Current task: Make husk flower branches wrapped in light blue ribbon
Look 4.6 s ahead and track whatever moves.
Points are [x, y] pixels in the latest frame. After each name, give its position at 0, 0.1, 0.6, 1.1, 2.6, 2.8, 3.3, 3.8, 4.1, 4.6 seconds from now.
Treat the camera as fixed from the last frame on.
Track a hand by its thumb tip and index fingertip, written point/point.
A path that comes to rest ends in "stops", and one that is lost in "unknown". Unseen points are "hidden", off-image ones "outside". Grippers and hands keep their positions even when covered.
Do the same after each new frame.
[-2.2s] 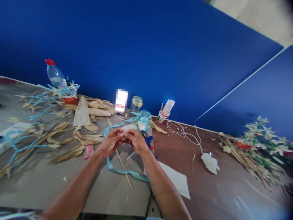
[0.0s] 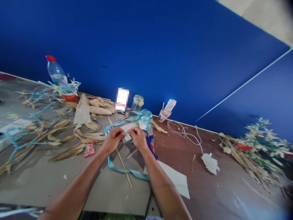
black-handled scissors: hidden hidden hidden [139, 131] [123, 134] [123, 134] [133, 132] [131, 135] [131, 134] [130, 133]
small pale ribbon scrap: [127, 134] [127, 133] [127, 133] [120, 131] [119, 132] [118, 132] [119, 130] [121, 130] stops
left hand: [126, 132]/[125, 136] [125, 131]/[126, 132] [124, 134]/[124, 135] [121, 129]/[120, 132] [119, 126]/[118, 130] [118, 126]/[117, 130] [119, 126]/[120, 128] [120, 127]/[122, 130] [121, 128]/[123, 130] [123, 129]/[123, 132]
right hand: [129, 130]/[130, 134] [129, 130]/[130, 134] [131, 129]/[132, 133] [141, 133]/[142, 128] [122, 139]/[119, 136] [122, 139]/[120, 138] [128, 136]/[131, 132] [130, 139]/[133, 130] [131, 137]/[134, 127] [128, 135]/[132, 129]

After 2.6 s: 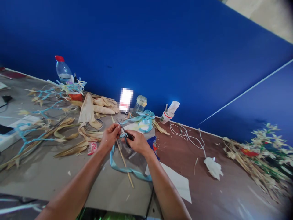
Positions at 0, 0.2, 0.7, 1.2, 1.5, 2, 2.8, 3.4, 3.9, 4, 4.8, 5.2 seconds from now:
black-handled scissors: [126, 133] [126, 134] [135, 132] [133, 135] [133, 134] [133, 133] [129, 134] [124, 141] [125, 136] [124, 136] [127, 134] [128, 136]
small pale ribbon scrap: [122, 131] [121, 132] [122, 130] [124, 130] [126, 130] [125, 131] [122, 128] [123, 129] [117, 127] [117, 127] [121, 129] [122, 130]
right hand: [124, 139]/[122, 135] [125, 139]/[123, 137] [131, 136]/[133, 132] [133, 138]/[136, 130] [133, 137]/[137, 127] [131, 135]/[135, 129] [128, 131]/[127, 126] [126, 135]/[122, 138] [124, 141]/[121, 135] [124, 141]/[120, 135] [126, 137]/[124, 135] [130, 140]/[130, 135]

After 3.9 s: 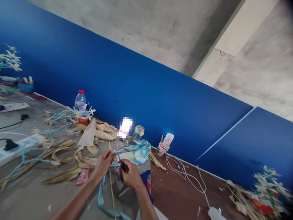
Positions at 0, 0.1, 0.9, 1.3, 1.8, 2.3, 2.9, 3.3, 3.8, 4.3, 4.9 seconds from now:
black-handled scissors: [121, 164] [120, 165] [123, 163] [123, 165] [124, 170] [125, 173] stops
small pale ribbon scrap: [115, 154] [115, 154] [118, 157] [119, 158] [120, 159] [123, 160] [121, 159] [123, 161] stops
left hand: [115, 151]/[115, 157] [115, 151]/[114, 157] [117, 153]/[116, 159] [118, 153]/[119, 159] [120, 154]/[117, 162] [121, 157]/[118, 164] [122, 160]/[119, 167] [122, 158]/[121, 163] [123, 158]/[121, 160] [124, 159]/[122, 162] [122, 156]/[119, 165]
right hand: [119, 170]/[117, 163] [119, 171]/[116, 164] [121, 167]/[120, 164] [124, 172]/[125, 165] [124, 172]/[126, 172] [127, 160]/[124, 158] [123, 162]/[122, 163] [127, 158]/[126, 161] [128, 156]/[127, 155] [126, 160]/[124, 162] [126, 160]/[123, 163]

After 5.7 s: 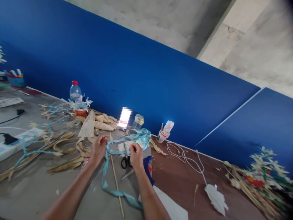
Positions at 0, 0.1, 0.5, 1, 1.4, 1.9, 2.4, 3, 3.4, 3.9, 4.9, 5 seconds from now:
long light blue ribbon: [104, 185] [104, 185] [104, 185] [104, 185] [104, 185] [104, 185] [120, 160] [122, 170] stops
left hand: [107, 138]/[109, 137] [103, 136]/[105, 137] [107, 141]/[110, 140] [108, 137]/[109, 136] [108, 141]/[108, 145] [99, 163]/[101, 166] [110, 143]/[110, 141] [120, 147]/[123, 142] [126, 147]/[126, 145] [128, 147]/[128, 143] [112, 160]/[113, 163] [112, 159]/[112, 160]
right hand: [132, 146]/[129, 148] [132, 146]/[129, 148] [131, 146]/[129, 148] [131, 146]/[129, 148] [131, 146]/[130, 148] [131, 146]/[129, 148] [132, 145]/[131, 147] [134, 142]/[135, 144] [129, 144]/[130, 147] [129, 145]/[130, 147] [120, 161]/[118, 163] [120, 161]/[117, 163]

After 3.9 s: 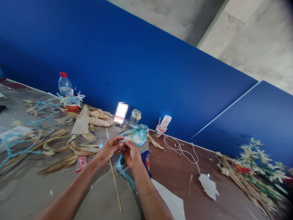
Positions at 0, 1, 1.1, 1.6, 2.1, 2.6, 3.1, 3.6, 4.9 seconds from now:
pale corn husk piece: hidden hidden hidden hidden [130, 134] [128, 136] [125, 138] [124, 134] [125, 139]
left hand: [125, 144]/[125, 139] [108, 157]/[110, 160] [109, 156]/[109, 157] [113, 148]/[112, 153] [108, 134]/[110, 133] [112, 137]/[113, 137] [118, 140]/[118, 134] [115, 136]/[116, 140] [121, 142]/[121, 146]
right hand: [126, 141]/[127, 143] [117, 157]/[115, 159] [117, 157]/[115, 159] [122, 147]/[120, 147] [136, 138]/[136, 139] [129, 139]/[128, 139] [131, 137]/[128, 136] [128, 137]/[127, 135] [125, 141]/[126, 143]

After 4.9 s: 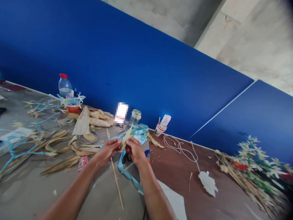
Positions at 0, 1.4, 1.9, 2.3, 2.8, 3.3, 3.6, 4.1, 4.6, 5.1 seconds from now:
black-handled scissors: [126, 157] [126, 157] [126, 157] [127, 157] [137, 147] [132, 144] [124, 148] stops
pale corn husk piece: [126, 139] [125, 138] [120, 137] [123, 139] [121, 139] [121, 138] [118, 137] [114, 136] [115, 137] [116, 138]
left hand: [123, 142]/[122, 146] [124, 145]/[122, 147] [122, 142]/[120, 144] [124, 147]/[123, 147] [122, 142]/[120, 144] [121, 143]/[119, 143] [119, 140]/[117, 140] [113, 139]/[114, 138] [114, 141]/[114, 139] [115, 141]/[114, 139]
right hand: [126, 141]/[127, 143] [129, 137]/[129, 140] [132, 146]/[133, 143] [132, 152]/[130, 147] [141, 139]/[142, 131] [137, 137]/[139, 132] [131, 142]/[132, 135] [124, 147]/[120, 143] [125, 151]/[121, 144] [124, 156]/[119, 145]

